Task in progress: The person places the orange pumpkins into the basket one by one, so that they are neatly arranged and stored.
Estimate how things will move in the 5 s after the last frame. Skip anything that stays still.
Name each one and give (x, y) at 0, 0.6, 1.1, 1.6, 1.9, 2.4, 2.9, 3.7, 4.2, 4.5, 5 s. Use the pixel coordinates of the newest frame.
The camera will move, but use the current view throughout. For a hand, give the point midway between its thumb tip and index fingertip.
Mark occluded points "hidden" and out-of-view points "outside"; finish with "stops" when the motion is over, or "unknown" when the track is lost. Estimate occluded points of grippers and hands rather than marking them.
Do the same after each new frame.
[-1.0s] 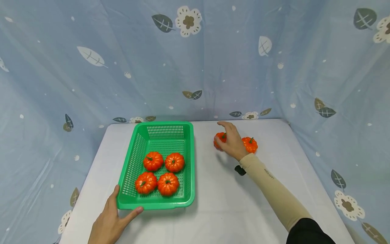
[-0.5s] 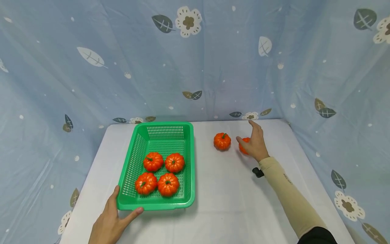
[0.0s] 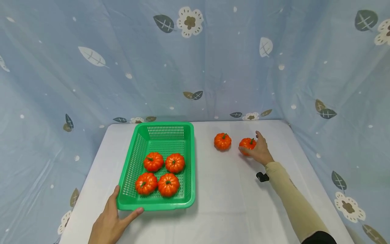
small orange pumpkin: (247, 146) (246, 148) (245, 139) (216, 132) (198, 132) (177, 127) (162, 132) (155, 142) (156, 145) stops
right hand: (249, 140) (245, 148) (244, 138) (215, 131) (196, 131) (175, 126) (158, 131) (152, 140) (153, 144) (152, 144) (155, 141)

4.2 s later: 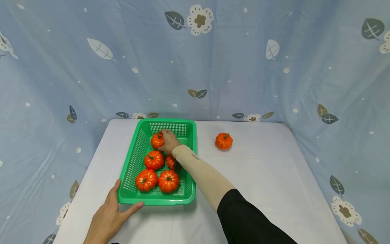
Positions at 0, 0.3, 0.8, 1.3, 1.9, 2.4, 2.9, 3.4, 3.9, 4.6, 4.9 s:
small orange pumpkin: (224, 141) (224, 141) (224, 141) (224, 141) (224, 141) (224, 141) (224, 141) (224, 141) (224, 141) (222, 131) (212, 127)
right hand: (155, 140) (155, 141) (157, 137) (160, 132) (189, 127) (220, 125) (226, 134) (224, 139) (223, 140) (222, 131) (212, 127)

